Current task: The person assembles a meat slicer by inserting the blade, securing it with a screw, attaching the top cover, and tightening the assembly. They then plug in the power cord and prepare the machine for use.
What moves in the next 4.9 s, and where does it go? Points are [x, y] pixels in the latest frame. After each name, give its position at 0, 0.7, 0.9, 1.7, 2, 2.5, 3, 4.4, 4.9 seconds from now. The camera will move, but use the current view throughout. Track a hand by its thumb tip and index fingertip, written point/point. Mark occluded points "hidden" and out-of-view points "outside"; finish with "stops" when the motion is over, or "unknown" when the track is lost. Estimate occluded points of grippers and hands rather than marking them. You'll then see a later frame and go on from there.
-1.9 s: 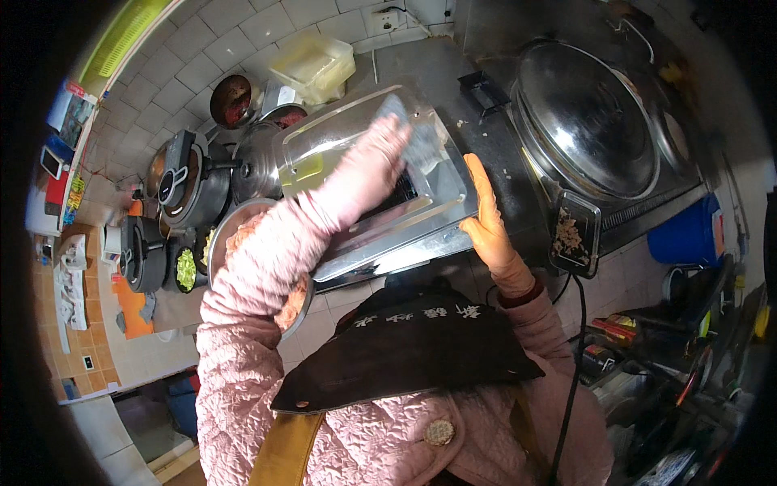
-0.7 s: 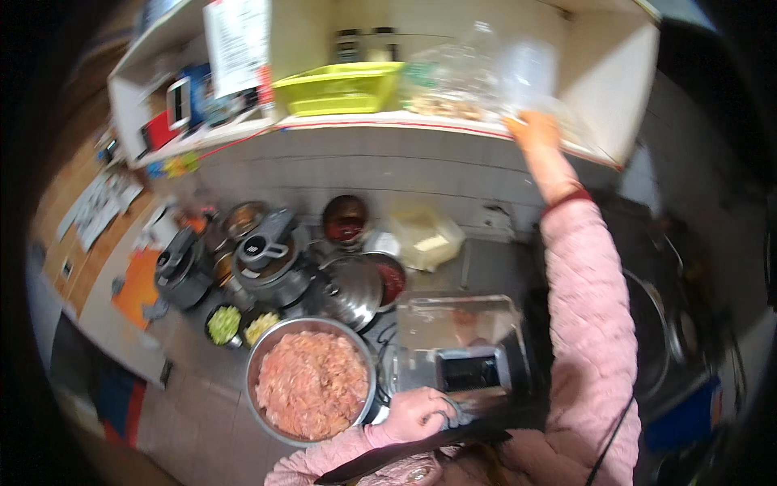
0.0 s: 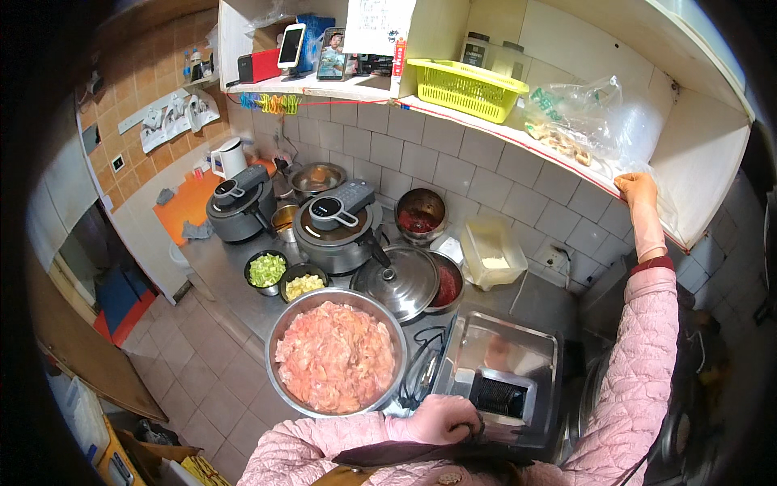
gray cleaning cloth: [475, 428] [472, 428] [485, 393] [519, 338] stops
metal thumb screw: hidden hidden hidden [538, 383] [510, 366] [471, 343] [479, 344] [475, 344] [471, 337]
metal thumb screw: hidden hidden [620, 311] [536, 365] [513, 364] [530, 382] [544, 396] stops
left hand: [463, 428]/[474, 427] [460, 425]/[473, 425] [477, 381]/[498, 383] [526, 379]/[538, 353] [494, 373]/[504, 357] [450, 335]/[459, 323] [454, 338]/[464, 331] [451, 336]/[463, 323] [443, 332]/[459, 322]
right hand: [615, 179]/[617, 180] [638, 220]/[635, 207] [629, 315]/[625, 299] [543, 372]/[535, 356] [522, 374]/[513, 353] [551, 393]/[546, 378] [537, 396]/[537, 381] stops

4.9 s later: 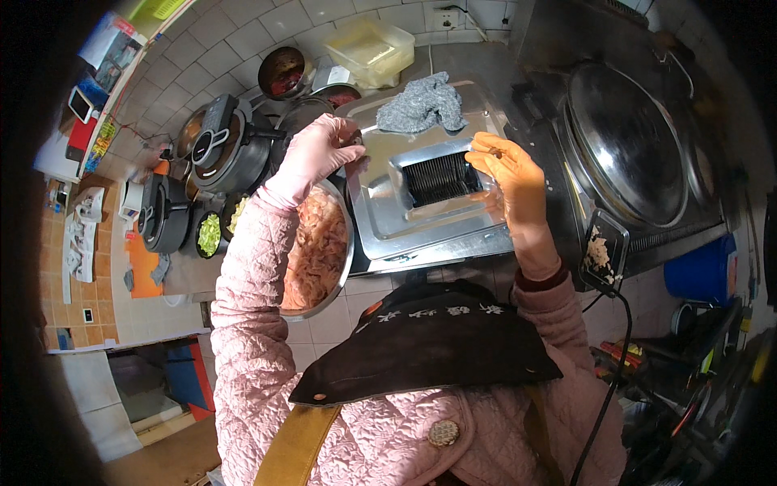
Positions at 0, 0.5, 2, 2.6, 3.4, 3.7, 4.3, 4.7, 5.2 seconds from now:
metal thumb screw: [495, 153] hidden hidden hidden hidden [498, 103] [488, 113] stops
left hand: [346, 153]/[355, 133] [357, 164]/[371, 145] [381, 148]/[373, 146] [378, 143]/[372, 137] [367, 142]/[356, 138] [434, 207]/[425, 203] [448, 225]/[440, 220] stops
right hand: [480, 157]/[477, 138] [482, 158]/[480, 143] [497, 155]/[492, 139] [498, 146]/[494, 131] [520, 123]/[509, 121] [494, 108]/[488, 97] [499, 114]/[483, 102] [496, 112]/[485, 101] [490, 112]/[493, 104]

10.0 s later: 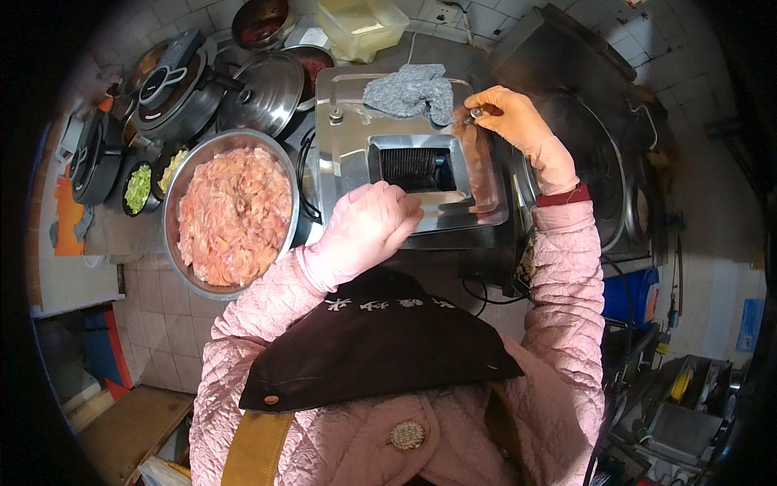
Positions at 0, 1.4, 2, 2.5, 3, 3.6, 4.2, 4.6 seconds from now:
right hand: [479, 118]/[469, 103] [474, 114]/[468, 105] [481, 116]/[469, 101] [478, 119]/[466, 105] [467, 111]/[480, 109] [473, 114]/[485, 113] [473, 105]/[479, 107] [469, 113]/[468, 101]

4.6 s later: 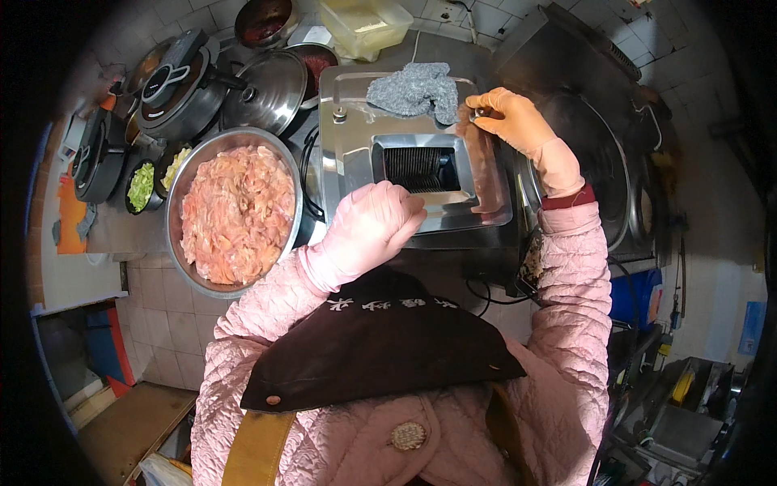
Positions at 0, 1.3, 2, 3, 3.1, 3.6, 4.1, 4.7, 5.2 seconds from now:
left hand: [419, 217]/[419, 210] [427, 216]/[415, 213] [420, 220]/[410, 223] [422, 218]/[416, 219] [424, 218]/[414, 219] [372, 152]/[370, 133] [350, 120]/[341, 106] [360, 116]/[339, 112] [355, 115]/[340, 114]
right hand: [474, 113]/[473, 100] [472, 115]/[492, 117] stops

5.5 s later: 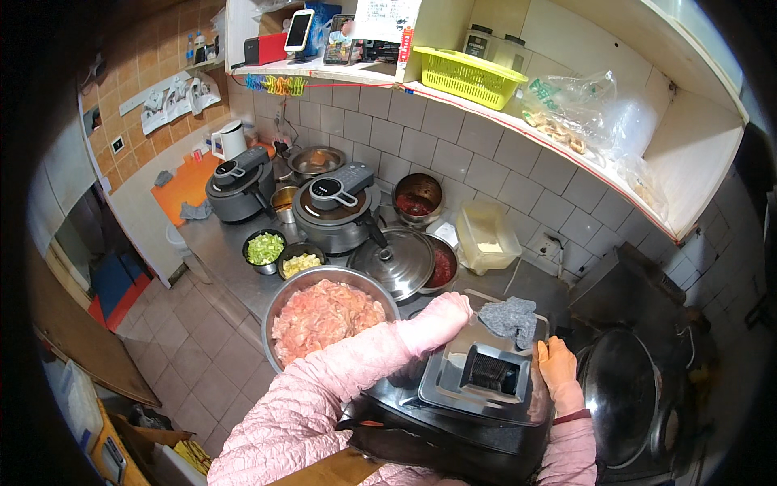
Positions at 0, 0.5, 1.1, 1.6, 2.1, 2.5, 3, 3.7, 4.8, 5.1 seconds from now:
left hand: [456, 321]/[454, 315] [453, 315]/[454, 307] [467, 320]/[453, 318] [458, 318]/[453, 311] [473, 319]/[452, 314] [470, 323]/[452, 315] [469, 321]/[452, 312] stops

